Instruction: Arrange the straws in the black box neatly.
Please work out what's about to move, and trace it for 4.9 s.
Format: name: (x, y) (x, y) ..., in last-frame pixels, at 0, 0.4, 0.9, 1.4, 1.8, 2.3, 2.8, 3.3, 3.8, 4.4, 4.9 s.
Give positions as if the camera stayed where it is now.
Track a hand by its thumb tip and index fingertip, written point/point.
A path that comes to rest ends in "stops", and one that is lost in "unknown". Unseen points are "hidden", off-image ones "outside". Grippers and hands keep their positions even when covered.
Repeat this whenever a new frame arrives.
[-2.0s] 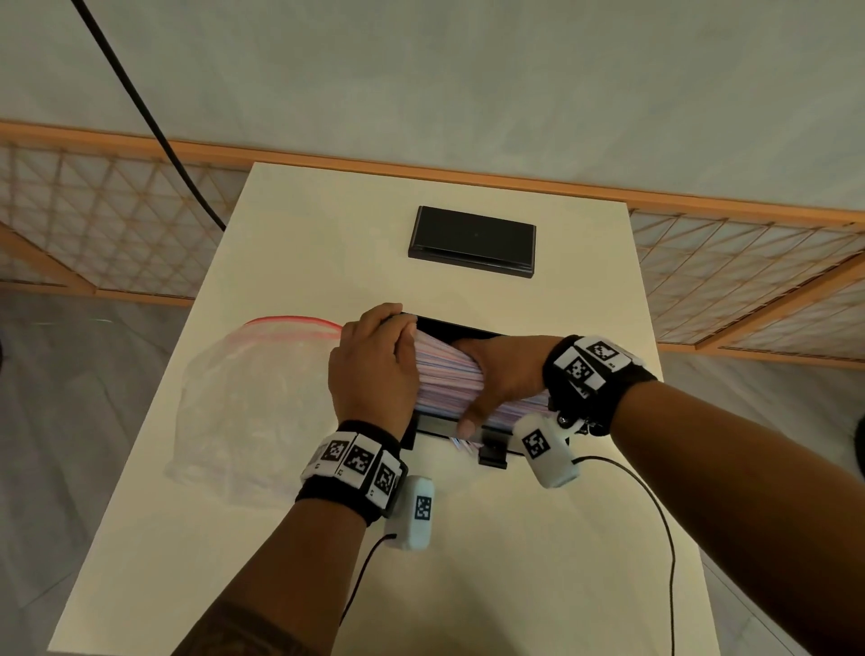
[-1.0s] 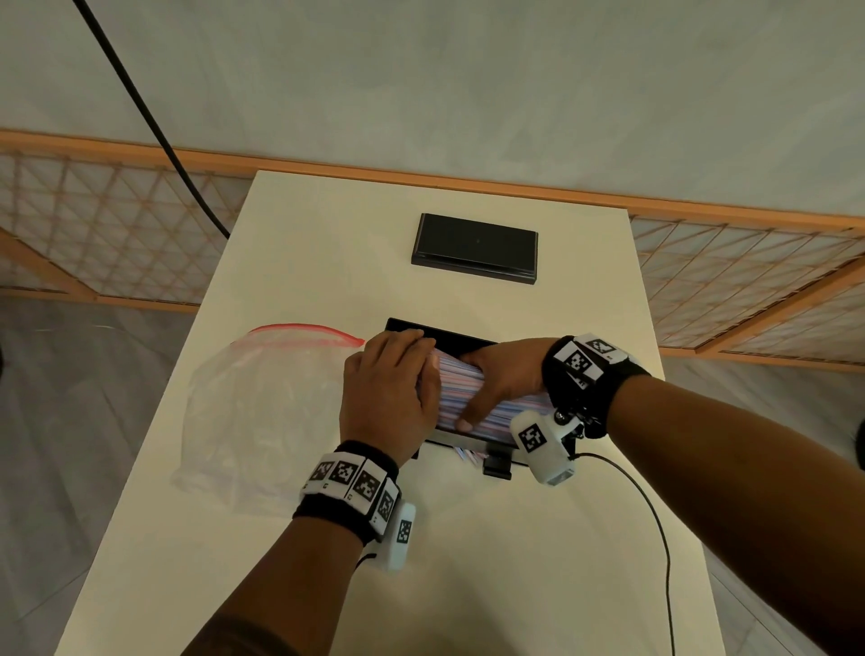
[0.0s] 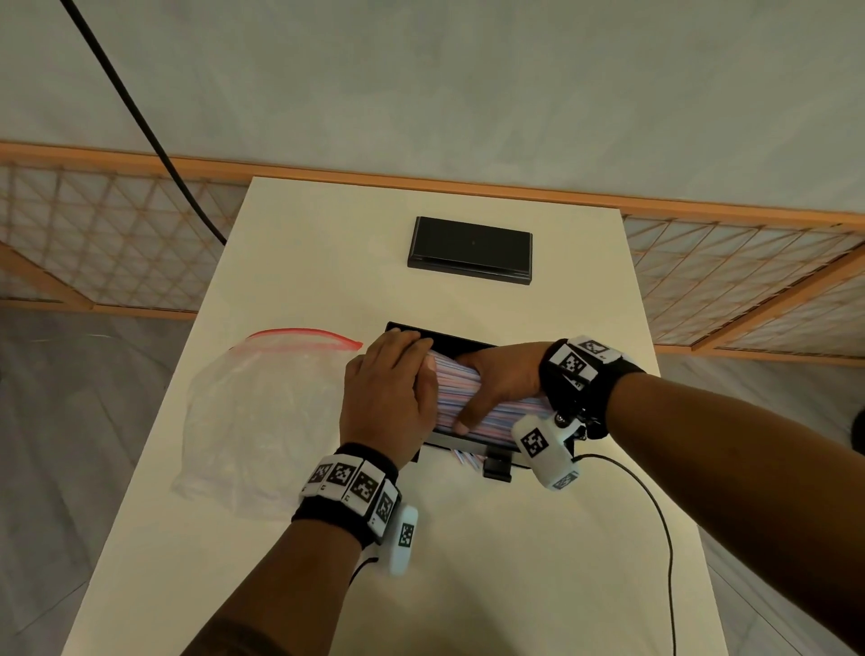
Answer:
large bundle of striped straws: (457, 390) (461, 377) (465, 379) (466, 382) (468, 388) (470, 384) (476, 388) (479, 397) (478, 401) (479, 386) (475, 392)
left hand: (426, 363)/(428, 347) (427, 375)/(421, 344) (422, 371)/(425, 334) (399, 354)/(413, 307) (440, 412)/(439, 342) (421, 399)/(431, 362) (431, 400)/(431, 349) (422, 413)/(430, 374) (426, 416)/(429, 383) (422, 400)/(434, 356) (447, 412)/(426, 351)
right hand: (457, 432)/(443, 404) (457, 418)/(458, 353) (465, 409)/(461, 342) (495, 419)/(494, 348) (498, 427)/(491, 374) (496, 411)/(498, 362) (531, 395)/(528, 363) (521, 427)/(527, 385) (520, 432)/(521, 396) (519, 415)/(525, 370) (513, 433)/(515, 372)

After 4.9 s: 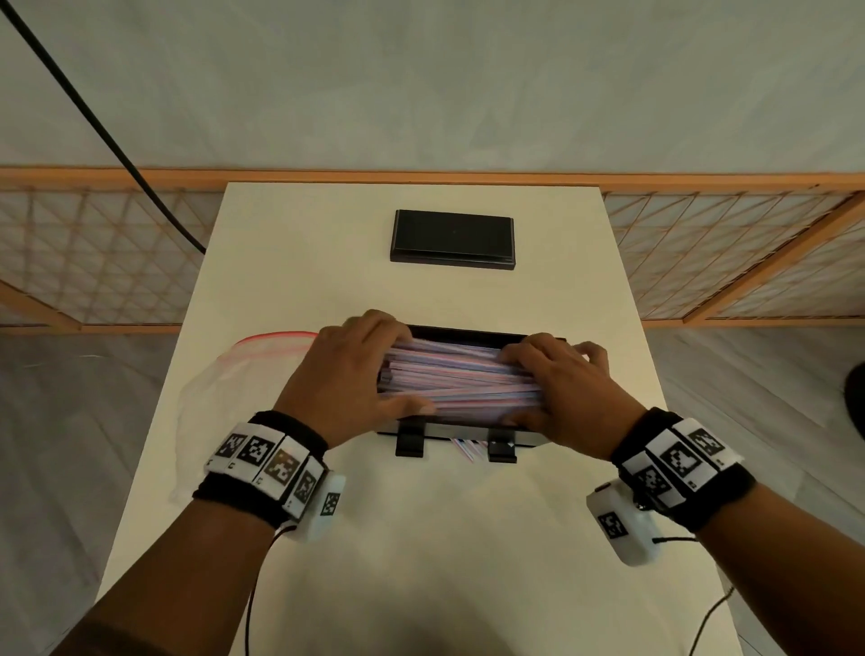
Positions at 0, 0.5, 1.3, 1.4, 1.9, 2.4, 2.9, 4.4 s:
left hand: (435, 402)/(410, 343) (403, 382)/(411, 360) (381, 351)/(380, 307) (373, 332)/(374, 301) (382, 331)/(386, 311) (384, 329)/(385, 311) (385, 314)/(395, 317) (371, 327)/(376, 305)
right hand: (503, 417)/(501, 357) (502, 412)/(499, 356) (516, 381)/(504, 365) (549, 360)/(539, 339) (517, 369)/(509, 338) (506, 355)/(510, 331) (583, 353)/(558, 339) (590, 378)/(575, 355)

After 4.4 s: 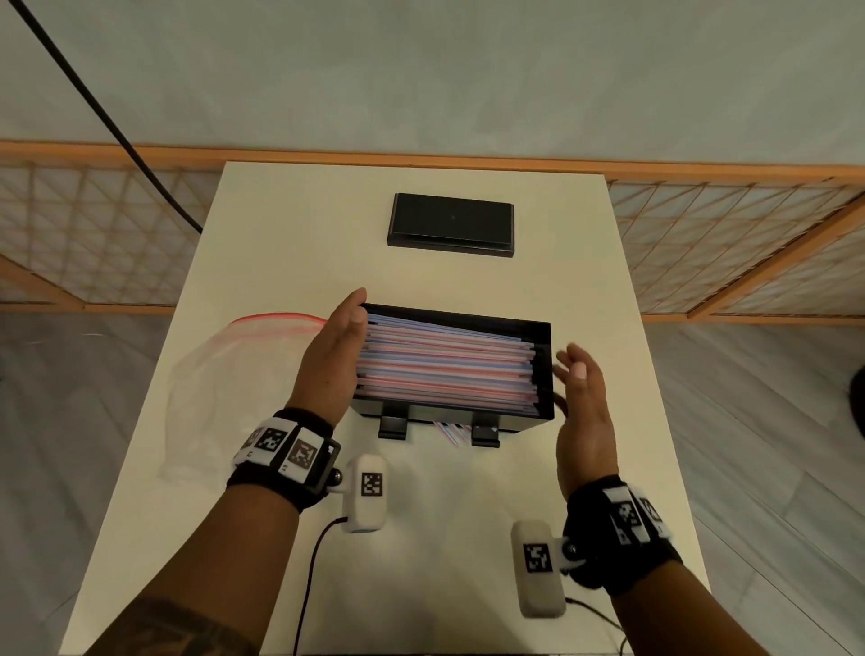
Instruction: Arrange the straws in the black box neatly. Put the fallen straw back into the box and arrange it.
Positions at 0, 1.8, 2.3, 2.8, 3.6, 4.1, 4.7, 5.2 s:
few loose pink straws: (453, 434) (450, 430) (607, 503) (467, 329) hidden hidden hidden hidden
left hand: (358, 307)/(366, 287) (432, 344)/(399, 298) (385, 315)/(397, 291) (268, 277)/(333, 280) (416, 377)/(422, 322) (387, 377)/(397, 344) (387, 338)/(380, 295) (369, 353)/(381, 328)
right hand: (579, 366)/(567, 344) (455, 433)/(448, 432) (711, 503)/(699, 503) (543, 317)/(533, 325) (480, 383)/(467, 328) (487, 386)/(480, 340) (485, 359)/(495, 309) (472, 385)/(470, 363)

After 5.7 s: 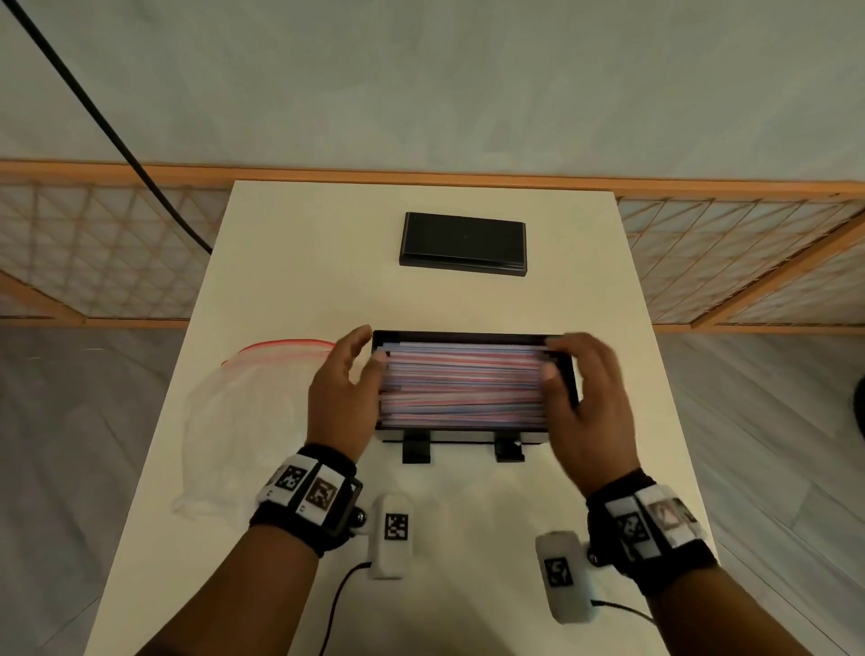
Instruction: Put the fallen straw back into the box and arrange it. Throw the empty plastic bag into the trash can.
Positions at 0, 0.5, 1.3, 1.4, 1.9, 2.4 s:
open black box: (473, 388) (469, 390) (469, 389) (468, 390) (493, 390) (493, 390)
clear plastic bag with red zip: (253, 425) (253, 425) (253, 425) (253, 425) (279, 436) outside
left hand: (377, 352)/(366, 323) (367, 326)/(389, 309) (374, 326)/(391, 311) (364, 325)/(382, 309) (309, 475)/(231, 374) (1, 455)/(16, 460)
right hand: (552, 366)/(548, 346) (590, 325)/(552, 324) (585, 325)/(546, 329) (592, 322)/(563, 315) (330, 422)/(325, 388) (21, 494)/(11, 459)

